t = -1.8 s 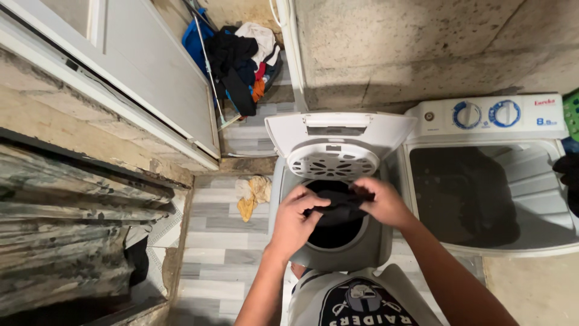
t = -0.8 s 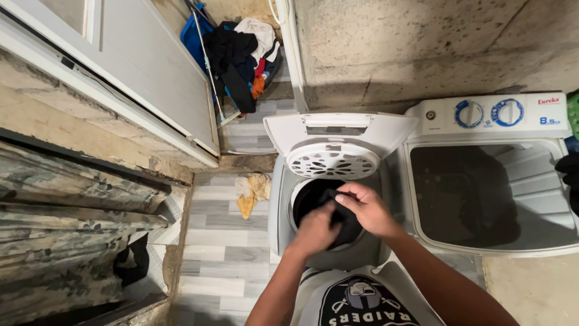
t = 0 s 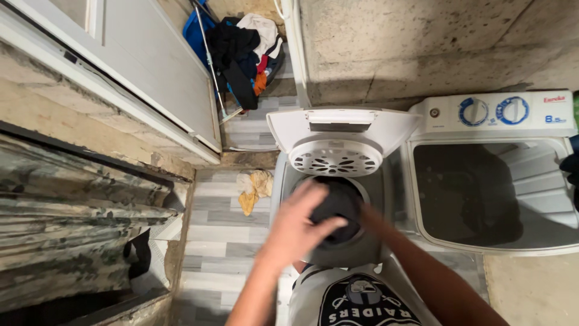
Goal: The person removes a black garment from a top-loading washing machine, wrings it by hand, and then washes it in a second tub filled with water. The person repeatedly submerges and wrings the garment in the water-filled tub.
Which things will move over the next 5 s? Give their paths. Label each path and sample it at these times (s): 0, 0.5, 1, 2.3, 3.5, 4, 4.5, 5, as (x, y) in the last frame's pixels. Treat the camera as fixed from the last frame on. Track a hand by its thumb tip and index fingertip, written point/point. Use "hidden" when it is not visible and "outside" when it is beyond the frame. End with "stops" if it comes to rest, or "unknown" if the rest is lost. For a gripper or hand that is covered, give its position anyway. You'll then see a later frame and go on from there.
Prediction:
black garment: (337, 212) (337, 204) (345, 206) (339, 209) (335, 200) (346, 217) (394, 177) (352, 210)
left hand: (341, 223)/(328, 199) (314, 239)/(307, 204) (310, 237)/(299, 215) (325, 209)/(322, 200) (339, 214)/(325, 174) (349, 215)/(347, 179) (344, 240)/(341, 205) (324, 211)/(327, 192)
right hand: (350, 209)/(355, 195) (356, 198)/(352, 169) (394, 186)/(388, 166) (368, 207)/(358, 177) (356, 203)/(349, 184) (344, 226)/(341, 198) (399, 184)/(407, 167) (393, 206)/(389, 210)

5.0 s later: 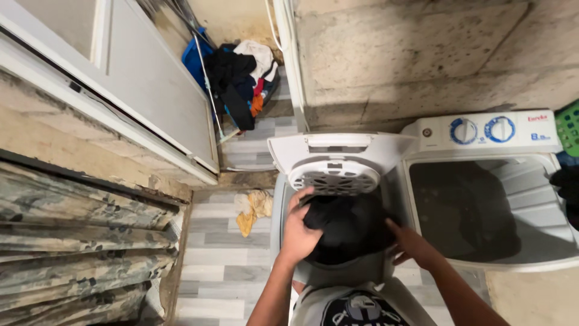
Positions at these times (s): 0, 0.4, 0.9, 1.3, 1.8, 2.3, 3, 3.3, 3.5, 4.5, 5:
black garment: (348, 228) (360, 231) (354, 223) (340, 205) (330, 222) (281, 223) (232, 232) (147, 92) (206, 67) stops
left hand: (321, 229)/(323, 210) (360, 236)/(366, 206) (339, 266)/(310, 204) (313, 218)/(306, 201) (300, 218)/(312, 206) (308, 261)/(274, 216) (265, 254)/(257, 243) (198, 116)/(176, 126) (222, 135)/(225, 126) (303, 252)/(305, 243) (308, 259)/(307, 254)
right hand: (389, 224)/(386, 229) (352, 261)/(350, 217) (373, 214)/(368, 208) (379, 198)/(364, 195) (365, 223)/(351, 216) (317, 230)/(319, 209) (282, 243)/(287, 222) (296, 245)/(299, 229) (298, 249)/(299, 237) (327, 246)/(327, 239) (334, 237)/(338, 238)

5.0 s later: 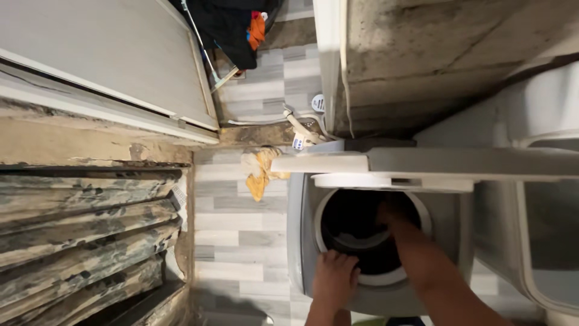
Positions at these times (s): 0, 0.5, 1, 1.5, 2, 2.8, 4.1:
black garment: hidden (366, 229) (397, 289) (428, 301) outside (431, 248) (404, 297)
left hand: (357, 271)/(354, 262) (361, 272)/(356, 247) (394, 301)/(381, 257) (397, 310)/(379, 274) (382, 283)/(368, 235) (363, 291)/(359, 244) outside/(431, 294)
right hand: (375, 213)/(380, 212) (364, 222)/(365, 224) (428, 314)/(417, 291) (482, 281)/(478, 270) outside (458, 262)/(467, 218) (476, 323)/(496, 239)

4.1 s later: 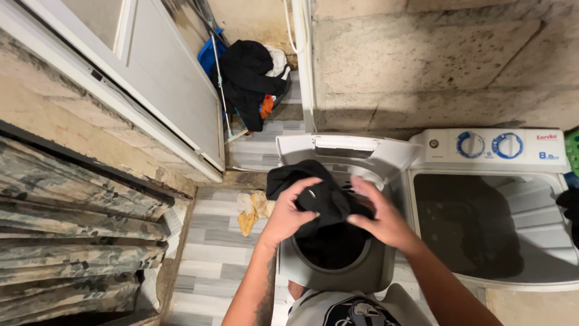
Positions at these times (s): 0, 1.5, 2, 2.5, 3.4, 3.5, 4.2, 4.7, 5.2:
black garment: (317, 197) (356, 227) (325, 225) (356, 207) (352, 214) (352, 215) (335, 235) (343, 256) (343, 239)
left hand: (317, 217)/(321, 183) (316, 197)/(323, 180) (307, 174)/(308, 169) (312, 198)/(306, 194) (316, 221)/(313, 200) (305, 220)/(298, 205) (338, 228)/(334, 202) (350, 226)/(347, 211) (327, 217)/(329, 207)
right hand: (350, 220)/(355, 179) (383, 189)/(369, 167) (346, 238)/(347, 220) (405, 169)/(394, 162) (382, 191)/(371, 183) (398, 188)/(389, 177) (357, 230)/(367, 235) (353, 230)/(359, 204) (359, 230)/(354, 211)

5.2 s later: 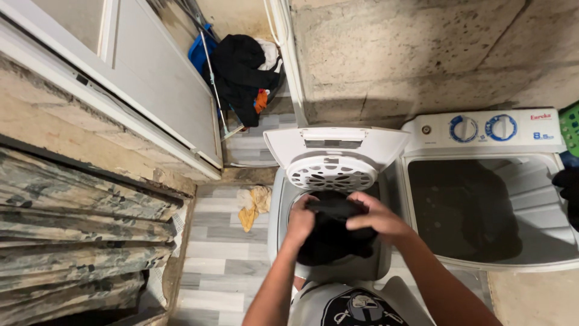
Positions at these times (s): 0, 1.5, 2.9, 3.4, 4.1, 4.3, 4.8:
left hand: (318, 210)/(320, 199) (331, 224)/(334, 219) (323, 231)/(324, 200) (318, 219)/(307, 192) (316, 223)/(307, 199) (320, 224)/(316, 201) (316, 226)/(302, 196)
right hand: (350, 220)/(345, 202) (354, 221)/(351, 205) (352, 210)/(350, 200) (346, 225)/(337, 206) (350, 224)/(334, 202) (344, 233)/(339, 203) (346, 221)/(336, 213)

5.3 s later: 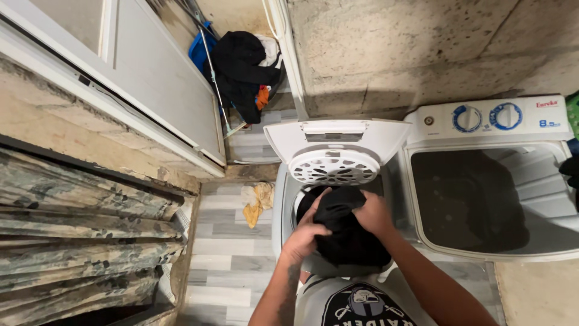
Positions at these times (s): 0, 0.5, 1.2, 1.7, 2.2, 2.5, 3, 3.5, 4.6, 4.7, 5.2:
left hand: (330, 231)/(330, 191) (317, 214)/(306, 187) (316, 223)/(308, 193) (323, 223)/(304, 193) (328, 239)/(340, 201) (331, 226)/(319, 195) (327, 220)/(325, 202) (335, 219)/(325, 206) (330, 216)/(321, 207) (328, 216)/(323, 205) (331, 225)/(322, 203)
right hand: (351, 207)/(351, 194) (338, 222)/(337, 193) (341, 229)/(336, 201) (351, 215)/(341, 200) (354, 212)/(350, 198) (355, 213)/(345, 197) (353, 231)/(341, 203) (355, 211)/(349, 196) (355, 217)/(344, 201) (354, 226)/(343, 201) (353, 215)/(345, 201)

